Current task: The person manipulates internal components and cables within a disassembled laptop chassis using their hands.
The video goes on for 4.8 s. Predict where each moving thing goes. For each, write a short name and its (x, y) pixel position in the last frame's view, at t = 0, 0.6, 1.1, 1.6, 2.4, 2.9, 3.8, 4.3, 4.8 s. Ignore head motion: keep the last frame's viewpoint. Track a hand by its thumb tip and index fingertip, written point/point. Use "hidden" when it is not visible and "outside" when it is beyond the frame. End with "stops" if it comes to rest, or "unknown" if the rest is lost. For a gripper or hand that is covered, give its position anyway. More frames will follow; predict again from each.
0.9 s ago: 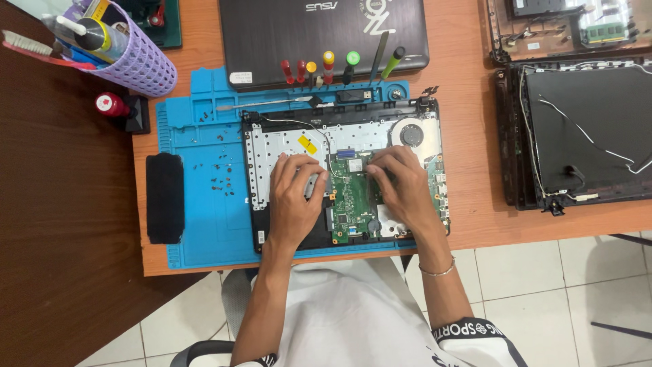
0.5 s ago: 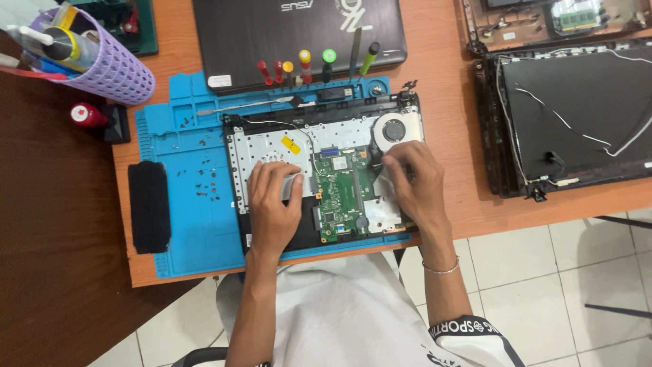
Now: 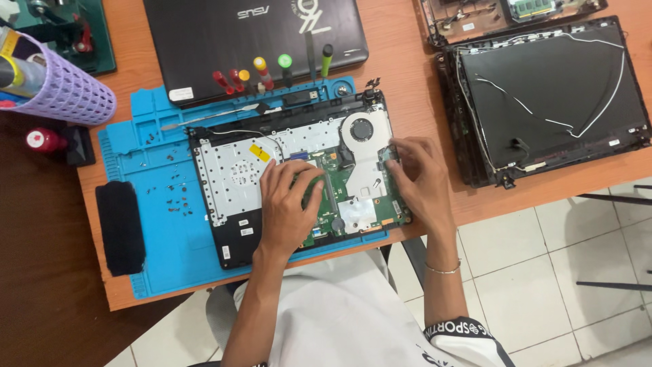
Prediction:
left hand: (319, 185)/(320, 175) (235, 199)/(231, 186) (222, 226)/(205, 213) (219, 221)/(204, 216) (206, 219)/(199, 212) (199, 220)/(200, 224) (202, 226)/(200, 227) (218, 216)/(216, 219) (217, 209)/(212, 231)
right hand: (388, 163)/(391, 140) (390, 162)/(396, 140) (389, 161)/(397, 145) (394, 160)/(401, 144) (402, 155)/(406, 146) (412, 143)/(410, 150) (414, 149)/(408, 152) (409, 152)/(405, 157) (401, 157)/(404, 157)

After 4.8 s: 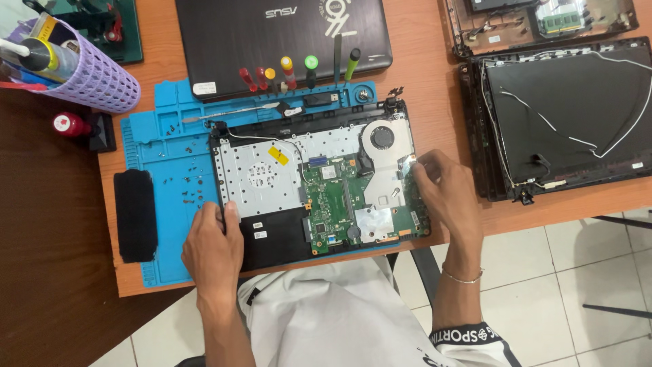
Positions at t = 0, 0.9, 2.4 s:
left hand: (230, 205)/(224, 227) (330, 193)/(327, 186) (357, 181)/(356, 171)
right hand: (417, 165)/(419, 165) (368, 183)/(366, 166) (370, 174)/(371, 166)

